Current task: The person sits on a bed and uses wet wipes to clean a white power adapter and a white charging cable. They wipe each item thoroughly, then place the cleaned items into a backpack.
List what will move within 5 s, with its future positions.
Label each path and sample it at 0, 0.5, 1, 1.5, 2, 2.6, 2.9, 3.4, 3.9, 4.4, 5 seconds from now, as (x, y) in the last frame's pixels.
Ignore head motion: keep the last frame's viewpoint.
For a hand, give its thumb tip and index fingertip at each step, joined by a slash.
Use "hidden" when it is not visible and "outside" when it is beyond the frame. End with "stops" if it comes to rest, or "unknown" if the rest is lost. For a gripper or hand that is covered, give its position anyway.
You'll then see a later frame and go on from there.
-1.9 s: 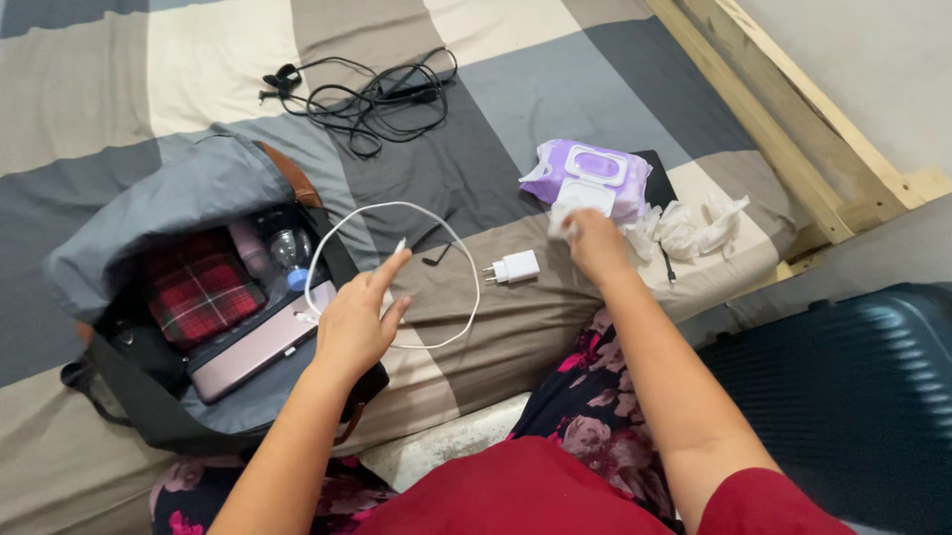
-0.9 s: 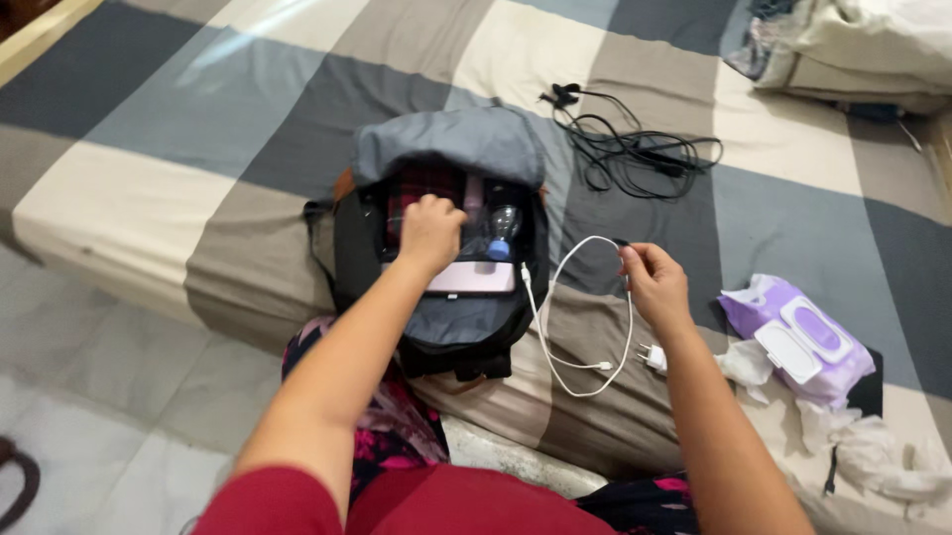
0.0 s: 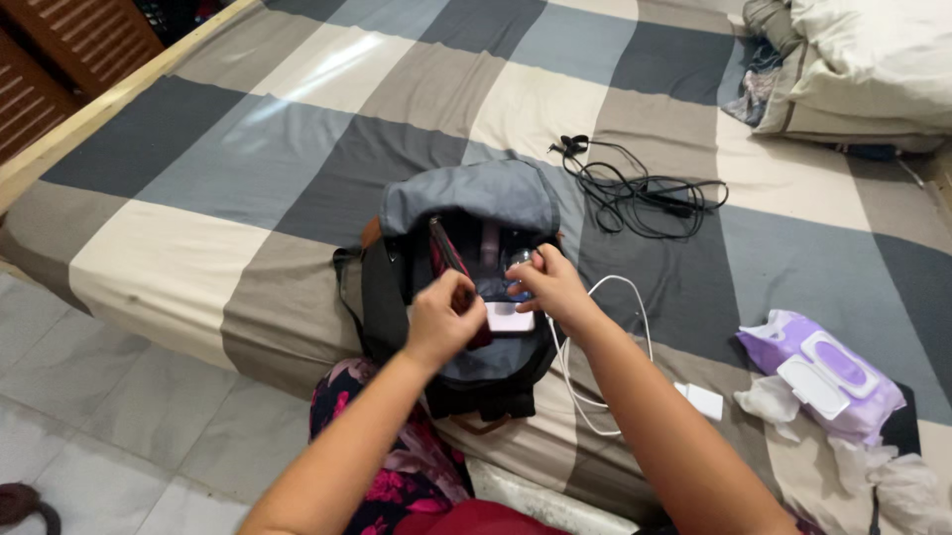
red plaid zip pouch: (454, 275) (464, 294) (463, 301) (469, 297) (472, 291) (481, 302) (476, 298) (458, 273) (464, 291) (440, 259) (443, 245)
small thin black stick: (531, 259) (481, 231) (440, 210) (468, 196) hidden hidden hidden hidden hidden hidden hidden
left hand: (481, 297)/(467, 287) (444, 259)/(448, 259) (444, 232)/(449, 221) (456, 232)/(458, 226) (445, 233)/(443, 227) (458, 281)/(458, 227) (458, 271)/(443, 213) (496, 327)/(492, 319) (423, 224)/(417, 223) (455, 269)/(434, 255) (422, 240)/(423, 241)
right hand: (518, 270)/(529, 269) (491, 332)/(507, 303) (451, 234)/(450, 213) (467, 238)/(473, 213) (523, 332)/(527, 309) (480, 275)/(488, 270) (520, 274)/(513, 257) (498, 341)/(507, 324) (506, 334)/(511, 322) (472, 307)/(474, 286) (480, 314)/(483, 296)

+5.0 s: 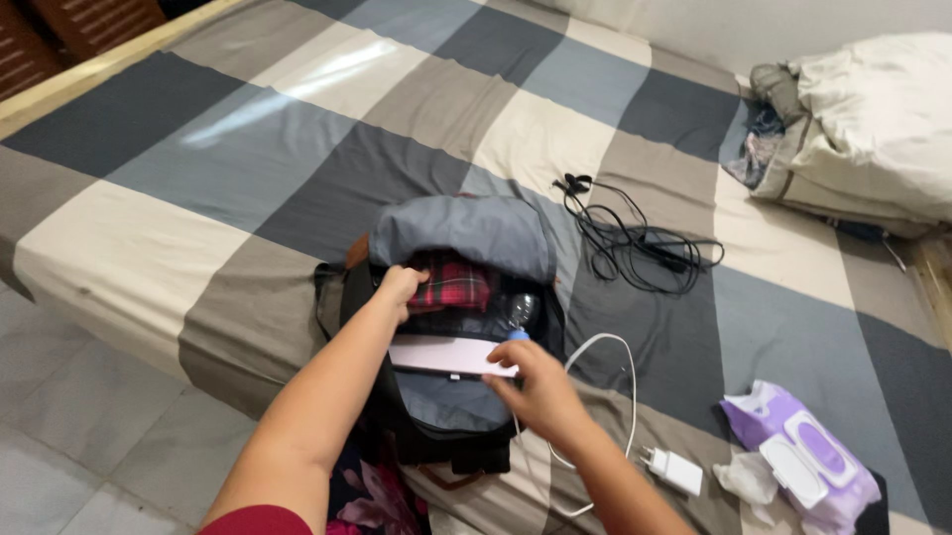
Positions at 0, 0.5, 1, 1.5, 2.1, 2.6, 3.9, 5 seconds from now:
white power adapter: (677, 471) (677, 471) (667, 456) (705, 452) (682, 416) (699, 414) (719, 444) outside
white charging cable: (599, 401) (599, 401) (599, 401) (584, 405) (607, 435) (641, 477) (651, 503) (697, 504)
red plaid zip pouch: (451, 285) (463, 282) (486, 318) stops
left hand: (428, 273)/(429, 273) (433, 279)/(413, 256) (503, 309)/(501, 262) (610, 468)/(615, 457) (529, 385)/(516, 369) (650, 432)/(643, 427) (665, 446)/(648, 422) (713, 389)/(732, 385)
right hand: (486, 378)/(492, 358) (660, 360)/(666, 351) (660, 484)/(667, 437) (719, 436)/(682, 430) (696, 401)/(664, 387) (712, 400)/(677, 384) (719, 431)/(714, 404) outside/(907, 467)

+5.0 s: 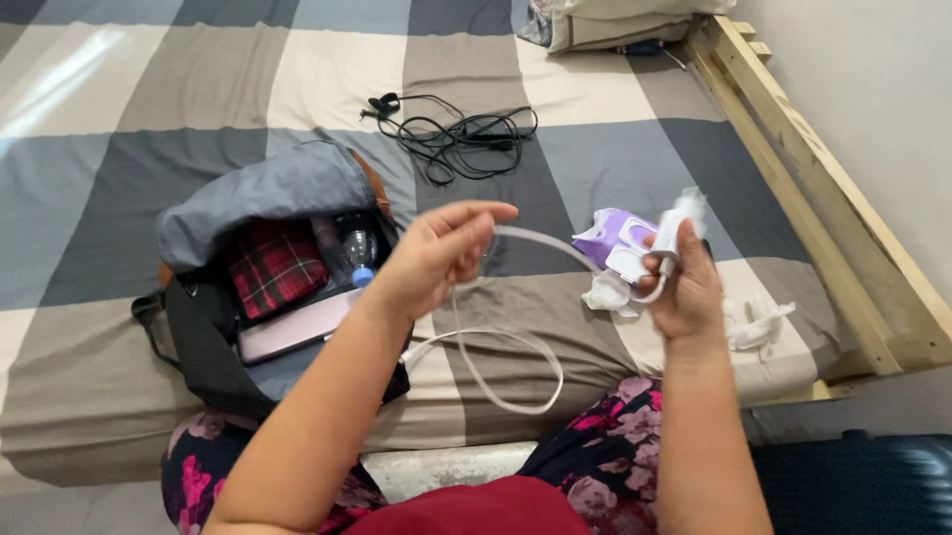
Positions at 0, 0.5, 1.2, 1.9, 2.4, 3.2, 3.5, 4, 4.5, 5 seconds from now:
white power adapter: (678, 230) (649, 237) (558, 317) (497, 309) (506, 342) (505, 348) (527, 370) (452, 328) (358, 335) (335, 323)
white charging cable: (503, 324) (495, 271) (519, 214) (477, 222) (492, 231) (495, 258) (516, 261) (416, 266) (323, 229) (357, 244)
left hand: (484, 228)/(503, 220) (498, 199)/(494, 178) (525, 157)/(527, 128) (526, 107)/(508, 66) (489, 288)/(468, 247) (511, 270)/(523, 256) (513, 262)/(531, 270) (424, 244)/(441, 258) (308, 228)/(334, 268) (307, 232)/(357, 243)
right hand: (695, 224)/(664, 226) (661, 235)/(640, 236) (562, 298)/(569, 297) (467, 252)/(466, 269) (551, 212)/(524, 226) (538, 251)/(531, 287) (571, 204)/(548, 227) (493, 241)/(498, 221) (400, 286)/(375, 265) (350, 297)/(352, 262)

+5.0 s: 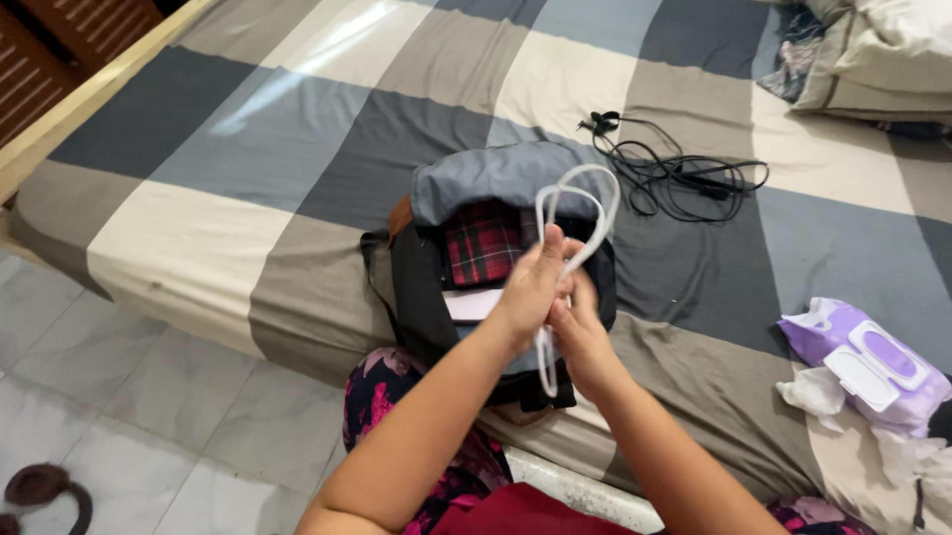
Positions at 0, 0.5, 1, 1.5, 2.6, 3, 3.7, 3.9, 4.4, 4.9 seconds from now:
white power adapter: (539, 325) (518, 309) (532, 295) (525, 246) (469, 212) (456, 212) hidden hidden hidden hidden
white charging cable: (565, 253) (485, 241) (500, 285) (496, 256) (457, 240) (460, 244) (435, 241) (441, 244) (456, 251) (456, 251)
black backpack with grey lining: (494, 270) (494, 270) (494, 270) (494, 270) (504, 243) (503, 246) (498, 251) (497, 258) stops
left hand: (549, 234)/(583, 256) (482, 232)/(502, 242) (470, 275)/(506, 275) (499, 233)/(514, 236) (445, 174)/(472, 152) (437, 163)/(460, 144) (445, 175)/(457, 161) (481, 165)/(477, 137) (514, 228)/(501, 193) (654, 384)/(654, 343)
right hand: (560, 305)/(561, 270) (562, 285)/(513, 301) (505, 308)/(514, 289) (503, 257)/(509, 243) (452, 222)/(468, 204) (449, 222)/(477, 200) (431, 213)/(447, 182) (444, 235)/(442, 213) (694, 228)/(695, 218) (659, 215)/(671, 187)

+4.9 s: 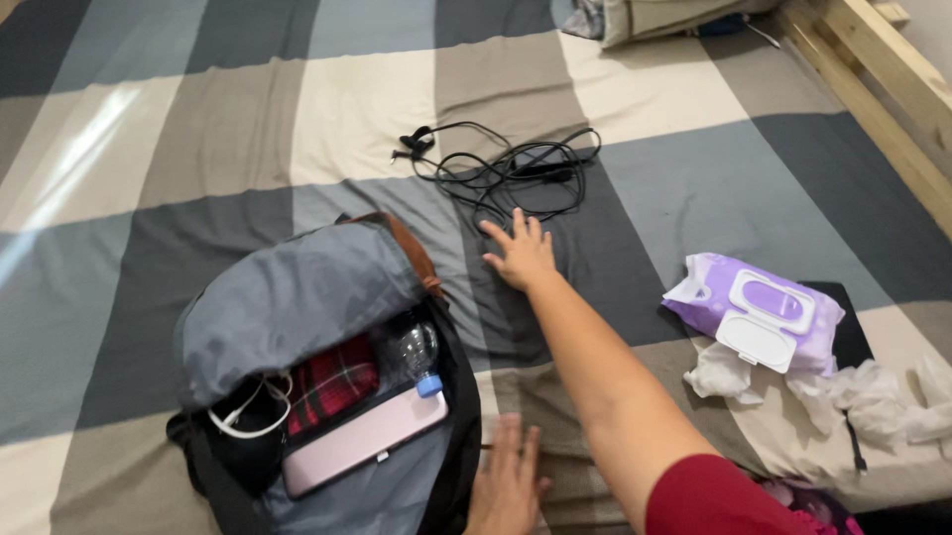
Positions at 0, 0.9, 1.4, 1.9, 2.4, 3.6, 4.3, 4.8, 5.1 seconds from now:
black laptop charger with cord: (509, 171) (593, 281) (569, 368) (532, 360) (542, 330) (545, 404) (563, 433) (569, 431) (568, 441)
crumpled white wet wipe: (720, 374) (720, 374) (720, 374) (674, 369) (650, 399) (542, 429) (598, 493) (618, 523) (677, 420)
left hand: (546, 480)/(529, 430) outside/(596, 532) (614, 532)/(608, 485) (420, 378)/(416, 349) (575, 376)/(562, 359) outside outside outside outside
right hand: (486, 258)/(486, 220) (607, 432)/(619, 426) outside/(618, 531) (701, 452)/(702, 435) (687, 473)/(680, 468) outside outside outside outside

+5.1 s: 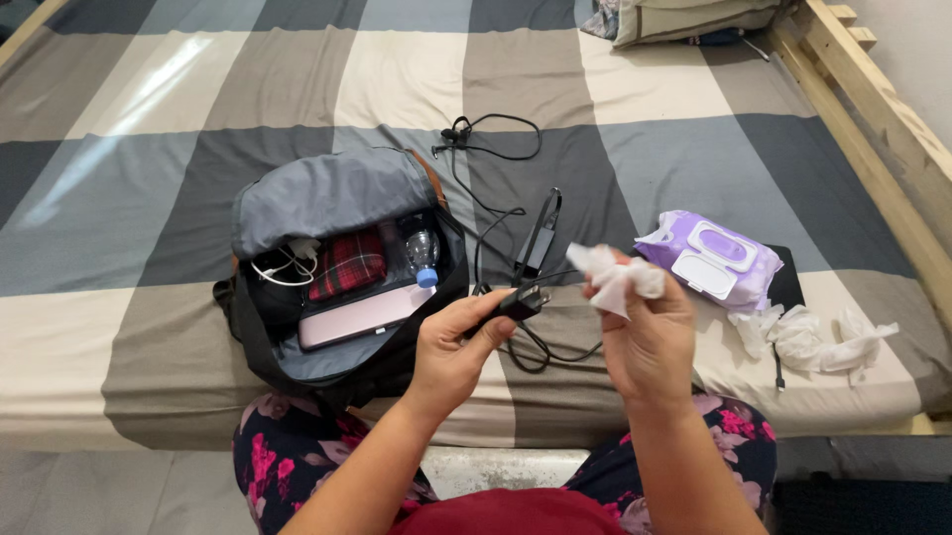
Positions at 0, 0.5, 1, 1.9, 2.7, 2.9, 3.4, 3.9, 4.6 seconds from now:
black laptop charger with cord: (534, 259) (536, 257) (542, 257) (541, 259) (519, 256) stops
crumpled white wet wipe: (617, 278) (571, 335) (650, 271) (645, 296) (636, 303) (575, 321) (577, 325) (577, 301) (585, 298)
left hand: (512, 325)/(516, 297) (519, 335)/(522, 301) (525, 310)/(524, 285) (521, 323)/(516, 303) (530, 319)/(523, 296) (528, 315)/(521, 288) (519, 305)/(514, 282) (513, 306)/(514, 288) (510, 314)/(547, 304)
right hand: (630, 282)/(625, 264) (570, 343)/(563, 322) (643, 274)/(637, 257) (640, 288)/(635, 265) (637, 282)/(623, 276) (584, 321)/(578, 289) (589, 315)/(599, 302) (572, 294)/(563, 278) (584, 293)/(573, 262)

